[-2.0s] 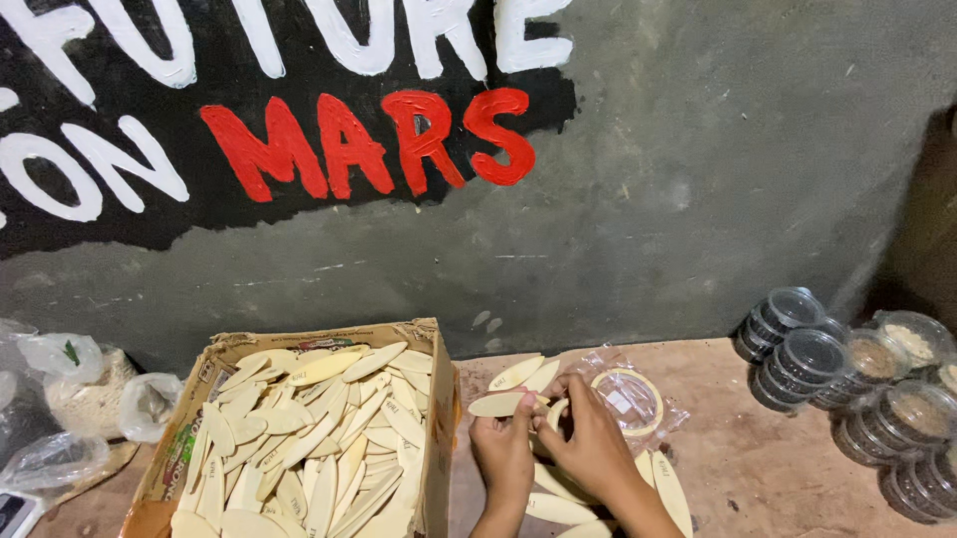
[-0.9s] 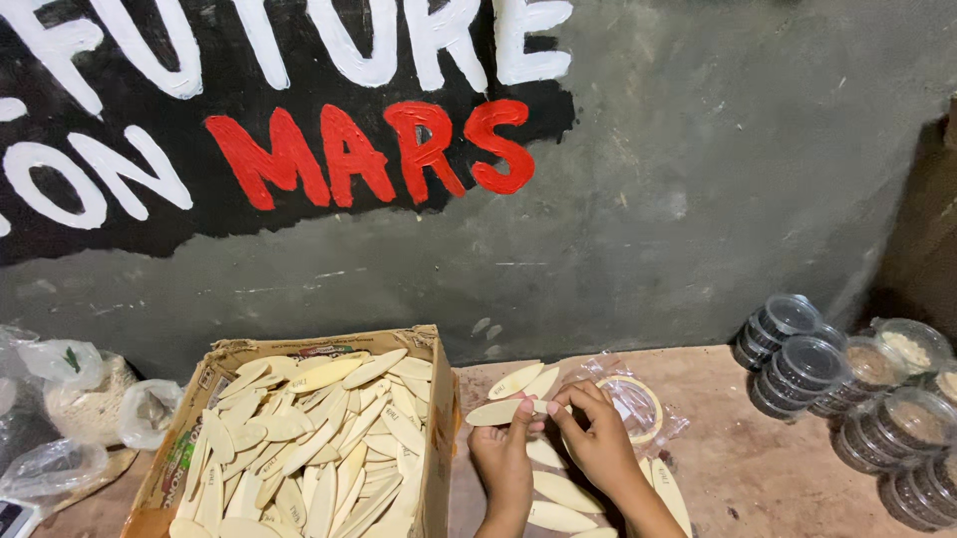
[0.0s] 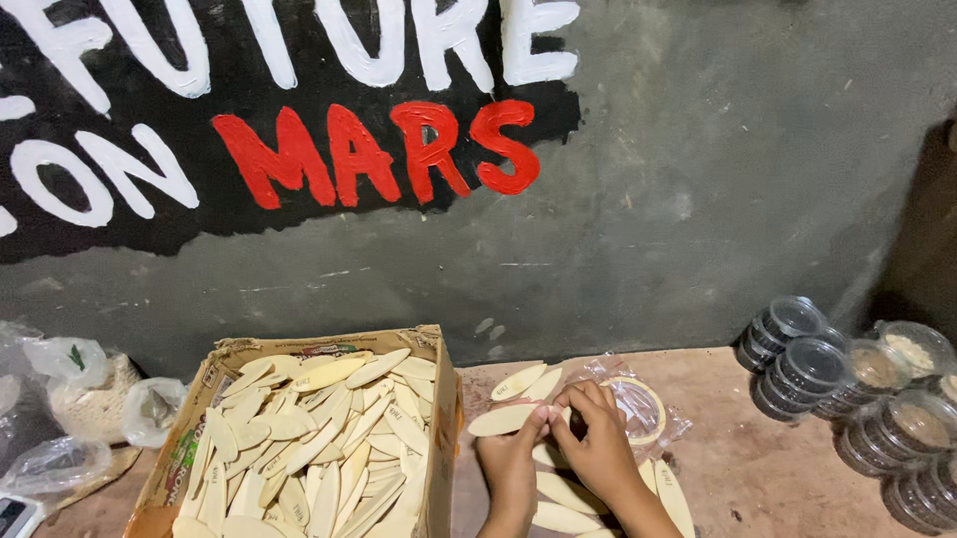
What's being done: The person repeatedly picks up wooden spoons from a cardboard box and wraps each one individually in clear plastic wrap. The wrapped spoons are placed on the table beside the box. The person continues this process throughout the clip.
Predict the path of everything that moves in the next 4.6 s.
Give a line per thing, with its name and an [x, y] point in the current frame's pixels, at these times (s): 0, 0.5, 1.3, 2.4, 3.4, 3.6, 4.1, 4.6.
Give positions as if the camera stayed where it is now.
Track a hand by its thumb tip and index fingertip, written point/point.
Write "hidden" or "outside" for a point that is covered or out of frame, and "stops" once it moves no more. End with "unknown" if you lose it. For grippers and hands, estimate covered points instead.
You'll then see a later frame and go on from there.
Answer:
flat oval wooden piece: [508, 420] [529, 402] [541, 426] [541, 433] [543, 433] [537, 429] [523, 419] [522, 423]
left hand: [543, 408]/[533, 402] [517, 405]/[494, 389] [552, 411]/[557, 420] [545, 405]/[537, 423] [544, 400]/[544, 414] [536, 400]/[537, 411] [547, 409]/[546, 399] [539, 409]/[538, 413]
right hand: [552, 414]/[559, 417] [572, 406]/[575, 412] [563, 416]/[564, 420] [557, 417]/[552, 414] [559, 410]/[555, 416] [568, 404]/[558, 411] [559, 424]/[551, 402] [554, 433]/[543, 410]

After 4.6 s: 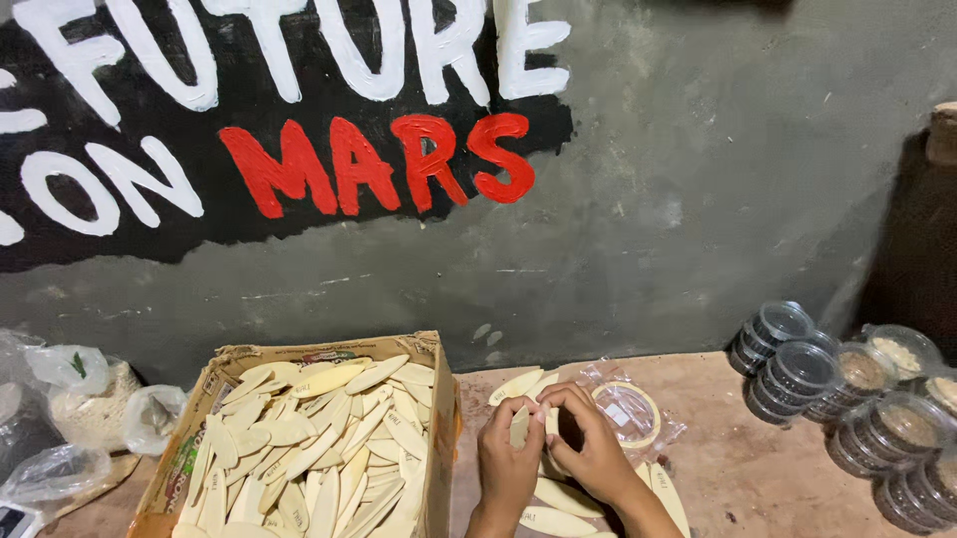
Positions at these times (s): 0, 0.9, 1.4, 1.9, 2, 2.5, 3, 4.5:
flat oval wooden piece: [520, 426] [524, 418] [535, 435] [538, 441] [538, 442] [538, 438] [539, 437] [545, 418]
right hand: [552, 436]/[541, 413] [557, 409]/[550, 417] [550, 411]/[548, 432] [548, 416]/[542, 425] [547, 416]/[541, 423] [542, 420]/[540, 426] [544, 422]/[543, 427] [555, 416]/[560, 428]

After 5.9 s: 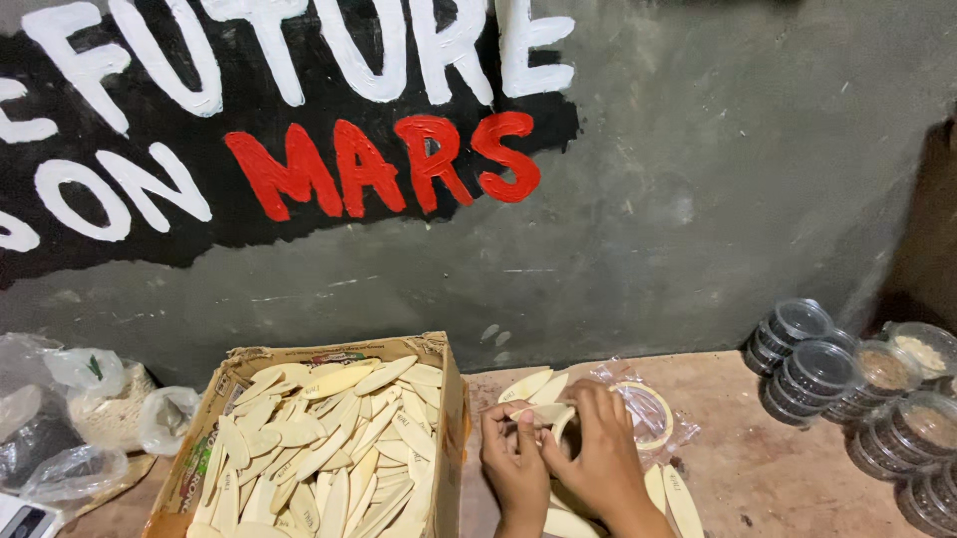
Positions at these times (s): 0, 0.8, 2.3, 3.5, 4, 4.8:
left hand: [523, 415]/[521, 414] [523, 416]/[519, 426] [544, 406]/[538, 406] [532, 404]/[532, 401] stops
right hand: [549, 435]/[561, 401] [552, 413]/[557, 426] [551, 410]/[562, 407] [557, 407]/[564, 412] [557, 409]/[570, 416] [553, 411]/[559, 418]

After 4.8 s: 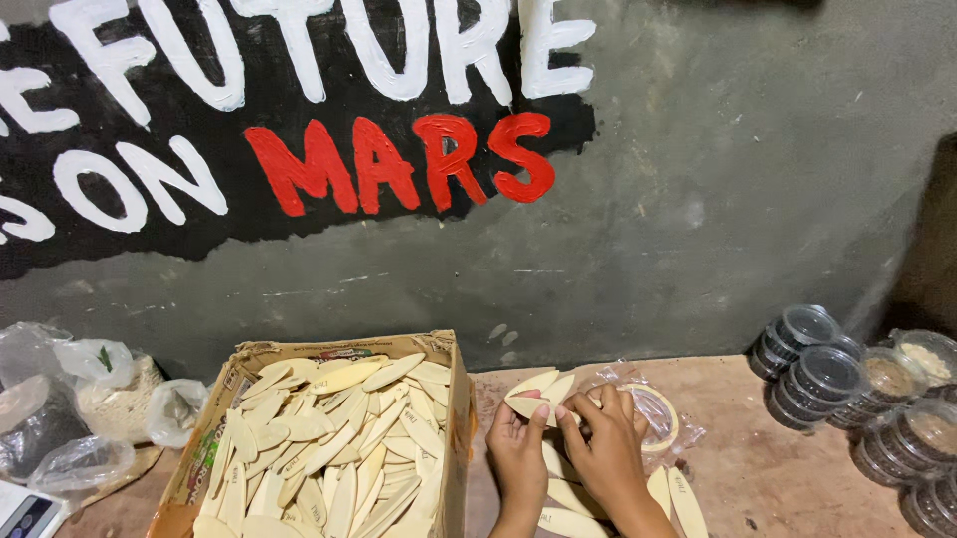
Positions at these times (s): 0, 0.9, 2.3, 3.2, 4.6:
roll of cream tape: hidden [571, 423] [583, 421] [584, 422] [596, 452]
left hand: [544, 406]/[538, 396] [542, 404]/[543, 397] [541, 405]/[545, 401] [556, 408]/[554, 407] [545, 407]/[536, 399]
right hand: [560, 411]/[565, 418] [548, 429]/[570, 413] [564, 411]/[570, 413] [566, 412]/[585, 417] [569, 412]/[568, 418]

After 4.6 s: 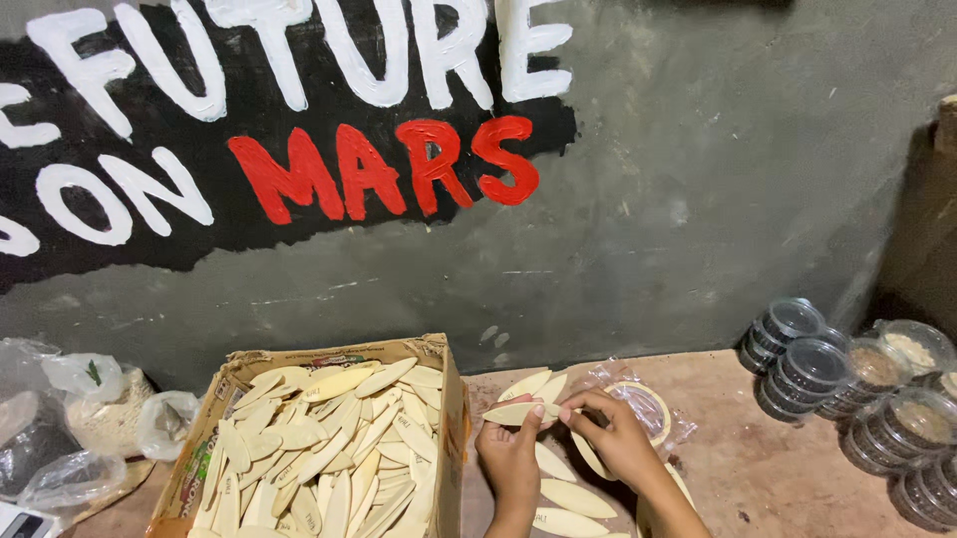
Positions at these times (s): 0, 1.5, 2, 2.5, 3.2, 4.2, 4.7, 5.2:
roll of cream tape: [589, 450] [572, 424] [579, 431] [571, 425] [577, 455] [561, 429] stops
left hand: [538, 407]/[529, 399] [546, 405]/[540, 405] [564, 409]/[548, 409] [552, 407]/[539, 396] [554, 414]/[543, 403] [540, 406]/[531, 399] stops
right hand: [561, 411]/[561, 417] [564, 430]/[563, 415] [568, 418]/[565, 417] [564, 415]/[564, 408] [562, 417]/[564, 419] [551, 418]/[552, 410] stops

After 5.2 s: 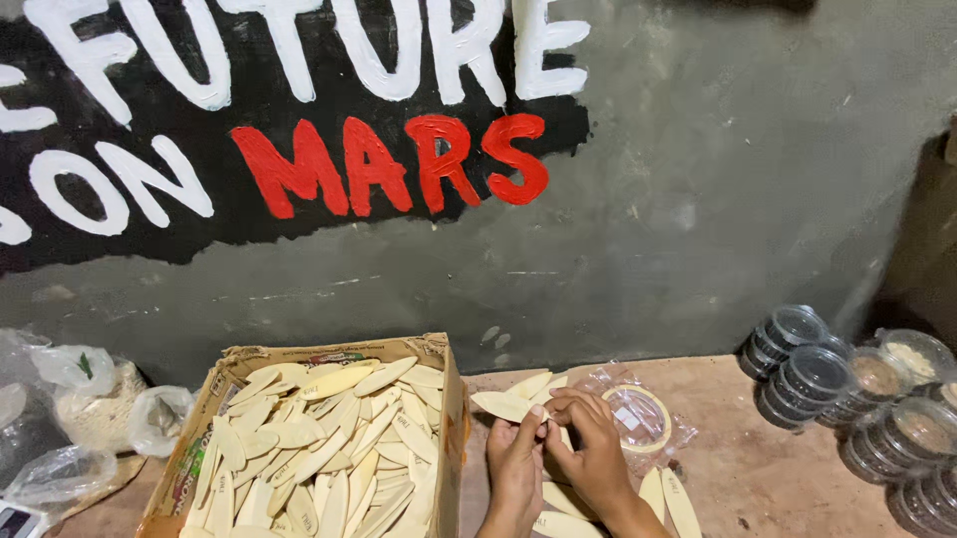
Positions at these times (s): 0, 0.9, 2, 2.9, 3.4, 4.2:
flat oval wooden piece: [510, 408] [536, 442] [540, 452] [540, 452] [540, 452] hidden
roll of cream tape: [567, 436] [609, 415] [594, 423] [599, 427] [600, 415] [564, 434]
flat oval wooden piece: hidden hidden [388, 375] [409, 359] [532, 445] [530, 424]
left hand: [537, 407]/[529, 406] [509, 441]/[525, 403] [398, 413]/[384, 381] [389, 390]/[382, 381] [524, 420]/[518, 421] [546, 416]/[548, 415]
right hand: [553, 422]/[558, 429] [601, 398]/[597, 401] [602, 401]/[603, 390] [607, 399]/[602, 392] [599, 394]/[594, 388] [555, 416]/[551, 415]

